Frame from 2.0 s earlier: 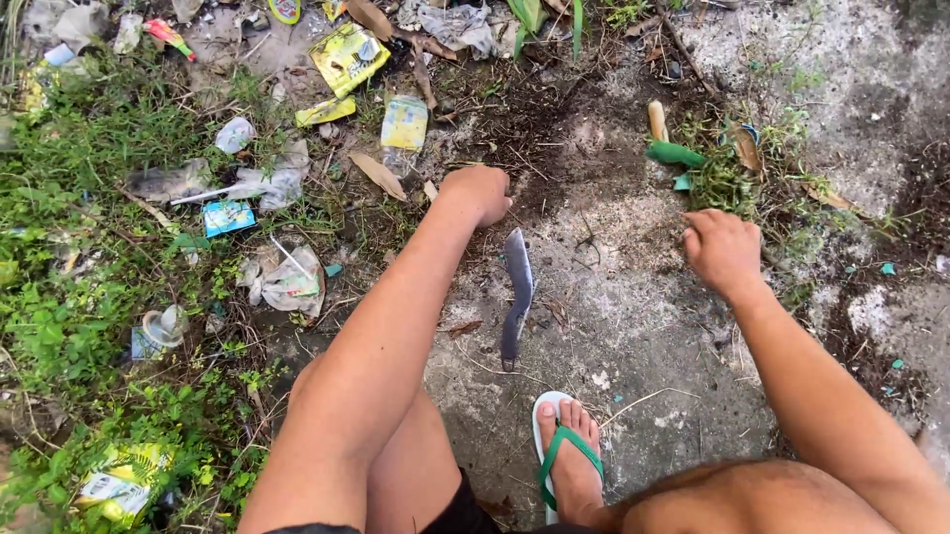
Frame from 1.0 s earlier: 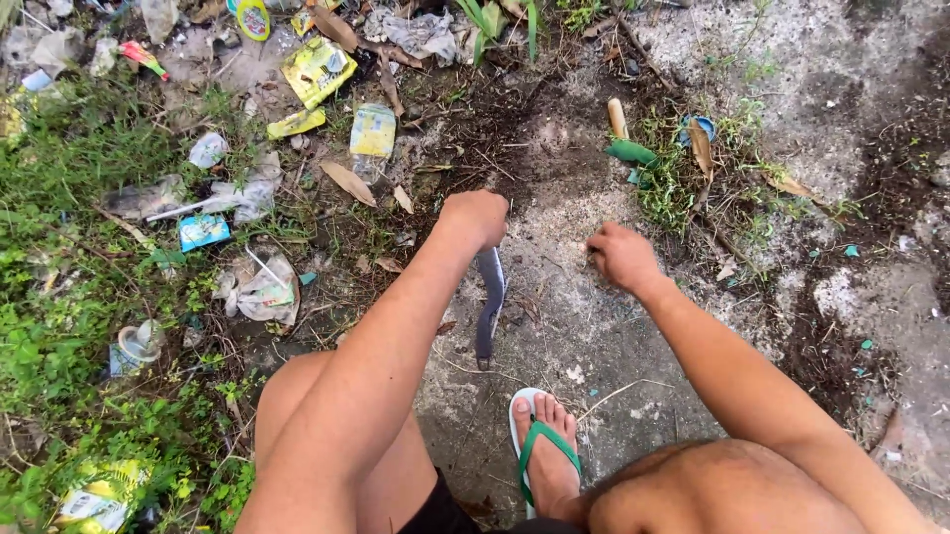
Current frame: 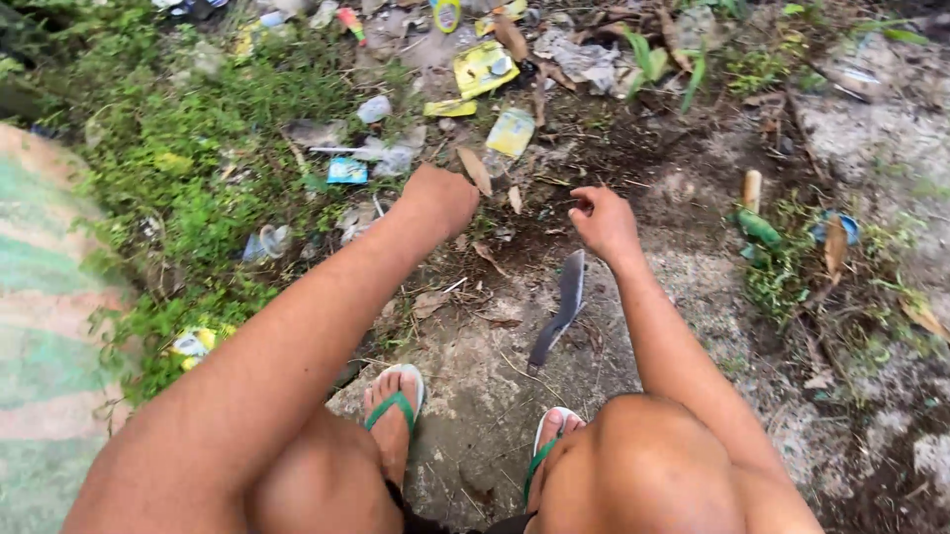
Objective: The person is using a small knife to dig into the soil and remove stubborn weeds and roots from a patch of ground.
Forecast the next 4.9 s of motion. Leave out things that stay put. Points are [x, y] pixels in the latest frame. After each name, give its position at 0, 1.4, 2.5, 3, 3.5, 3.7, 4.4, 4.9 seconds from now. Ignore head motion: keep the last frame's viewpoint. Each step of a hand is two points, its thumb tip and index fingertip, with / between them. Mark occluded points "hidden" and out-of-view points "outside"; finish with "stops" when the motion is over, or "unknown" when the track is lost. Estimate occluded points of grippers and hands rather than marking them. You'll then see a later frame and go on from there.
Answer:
long dry brown leaf: [475, 171] [475, 171] [475, 171] [523, 204] [494, 189] [490, 209] [849, 207] [765, 215]
left hand: [463, 210]/[449, 213] [419, 165]/[417, 180] [432, 179]/[430, 185] [451, 182]/[446, 192] [452, 185]/[447, 197] [440, 186]/[438, 193] [490, 214]/[488, 220] [449, 208]/[446, 209]
right hand: [572, 213]/[571, 196] [472, 227]/[498, 231] [464, 218]/[501, 209] [519, 242]/[515, 251] [509, 247]/[508, 240] [463, 256]/[494, 236] [673, 272]/[736, 259] [469, 272]/[480, 257]

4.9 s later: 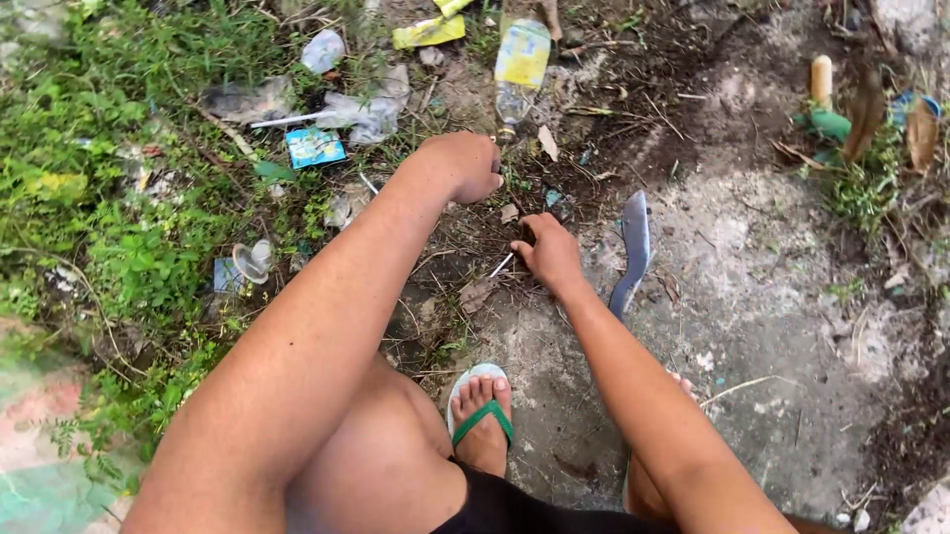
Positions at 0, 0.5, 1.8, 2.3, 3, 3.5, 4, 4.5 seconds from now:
small curved knife: [635, 257] [635, 257] [645, 213] [646, 217] [624, 207] [600, 267] stops
left hand: [497, 182]/[488, 181] [530, 165]/[521, 168] [515, 246]/[507, 237] [505, 258]/[498, 235] [498, 266]/[490, 242] [498, 259]/[489, 254] [513, 278]/[500, 284] [523, 263]/[503, 244]
right hand: [513, 245]/[520, 224] [533, 254]/[542, 252] [650, 216]/[656, 205] [634, 206]/[626, 214] [659, 213]/[656, 199] [624, 288]/[606, 269] [625, 280]/[607, 265] [632, 279]/[615, 265]

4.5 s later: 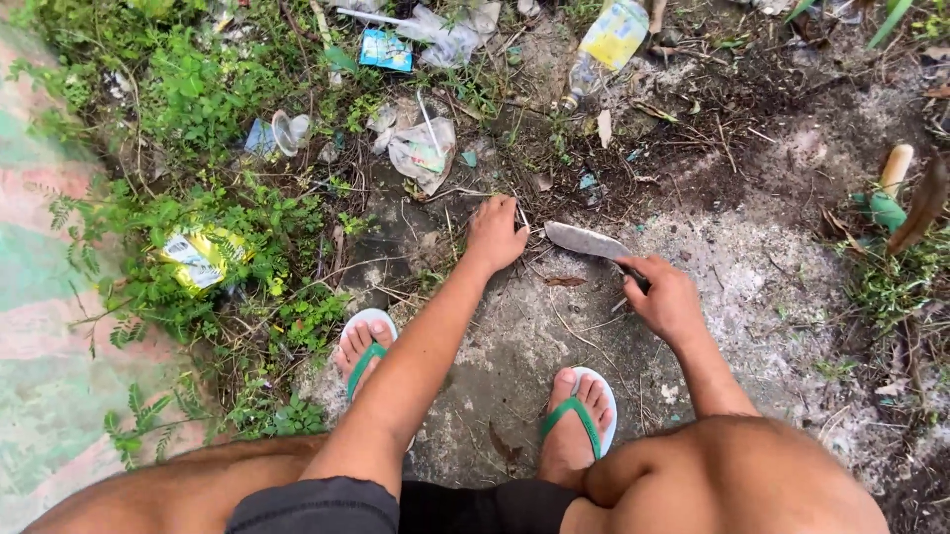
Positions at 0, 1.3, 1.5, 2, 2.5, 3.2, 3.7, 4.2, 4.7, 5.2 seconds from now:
small curved knife: [598, 246] [561, 228] [567, 229] [605, 233] [581, 229] [548, 222] [548, 224] [557, 215] [575, 204] [584, 203]
short white plastic stick: [522, 217] [509, 217] [509, 209] [505, 207] [501, 204] [502, 221] [501, 229] stops
left hand: [529, 231]/[519, 208] [524, 218]/[520, 213] [529, 218]/[514, 203] [562, 219]/[539, 198] [525, 209]/[520, 205] [514, 224]/[511, 218] stops
right hand: [626, 282]/[615, 263] [582, 270]/[570, 249] [585, 273]/[575, 251] [619, 280]/[611, 258] [598, 282]/[589, 257] [555, 270]/[550, 246] [552, 272]/[548, 249] [563, 261]/[557, 238] [578, 258]/[574, 232] [578, 255]/[579, 231]

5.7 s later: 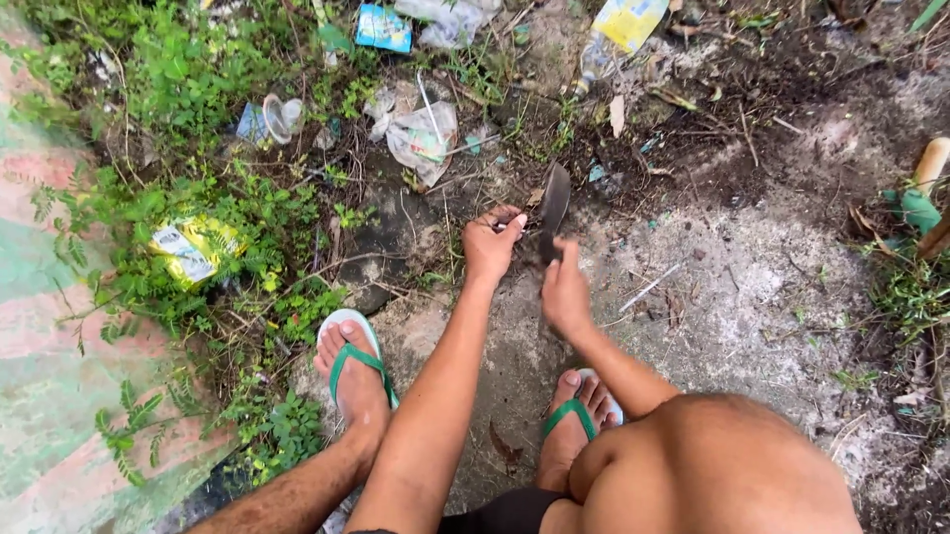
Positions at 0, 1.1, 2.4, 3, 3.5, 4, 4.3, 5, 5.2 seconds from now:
small curved knife: [552, 215] [582, 209] [589, 204] [549, 220] [568, 209] [574, 214] [585, 206] [549, 225] [545, 227]
right hand: [549, 263]/[548, 244] [573, 263]/[575, 241] [576, 258]/[581, 233] [551, 269]/[548, 251] [568, 260]/[565, 237] [569, 261]/[567, 240] [578, 255]/[580, 235] [556, 269]/[551, 252] [539, 277]/[537, 261]

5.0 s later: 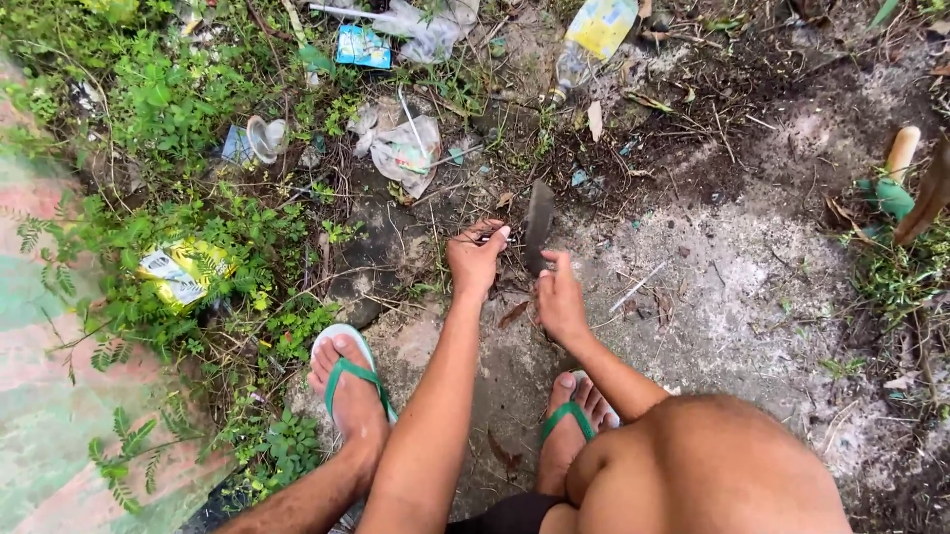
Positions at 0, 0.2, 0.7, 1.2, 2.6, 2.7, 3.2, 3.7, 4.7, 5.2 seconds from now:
small curved knife: [537, 230] [534, 232] [532, 231] [565, 206] [532, 235] [533, 230] [568, 221] [572, 230] [619, 212] [598, 229]
short white plastic stick: [493, 239] [496, 238] [494, 239] [493, 239] [493, 242] [491, 238] [500, 288] [523, 275] stops
left hand: [506, 234]/[499, 226] [507, 231]/[500, 225] [504, 242]/[499, 234] [508, 233]/[501, 225] [505, 236]/[499, 228] [504, 233]/[498, 226] [502, 248]/[507, 267] [521, 258]/[529, 201] [514, 236]/[512, 236] [520, 255]/[511, 241]
right hand: [546, 272]/[541, 256] [530, 281]/[528, 266] [537, 279]/[535, 260] [566, 256]/[564, 234] [537, 277]/[536, 260] [548, 270]/[542, 258] [574, 268]/[572, 251] [578, 279]/[575, 261] [673, 257]/[669, 257] [583, 276]/[589, 257]

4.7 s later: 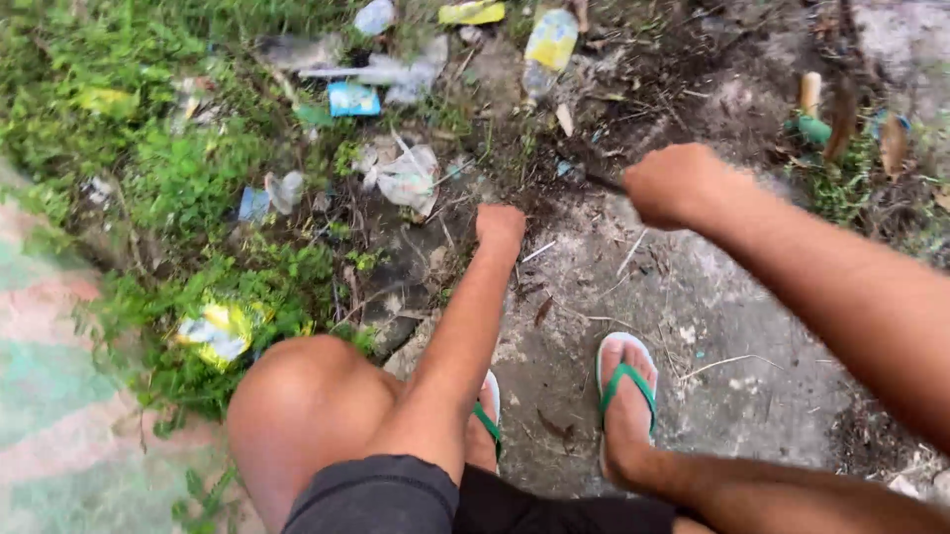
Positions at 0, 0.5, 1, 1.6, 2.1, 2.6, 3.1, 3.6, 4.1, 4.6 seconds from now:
small curved knife: [601, 179] [585, 203] [547, 227] [578, 213] [537, 221] [537, 210] [538, 213] [539, 208] [551, 202] [560, 195]
left hand: [507, 235]/[505, 236] [519, 247]/[508, 237] [507, 232]/[500, 213] [510, 221]/[502, 221] [510, 223]/[505, 229] stops
right hand: [656, 203]/[651, 207] [582, 246]/[582, 229] [543, 274]/[543, 251] [562, 264]/[567, 239] [537, 265]/[534, 246] [528, 252]/[528, 238] [534, 257]/[534, 240] [530, 256]/[530, 238] [542, 251]/[543, 230] [549, 243]/[551, 223]

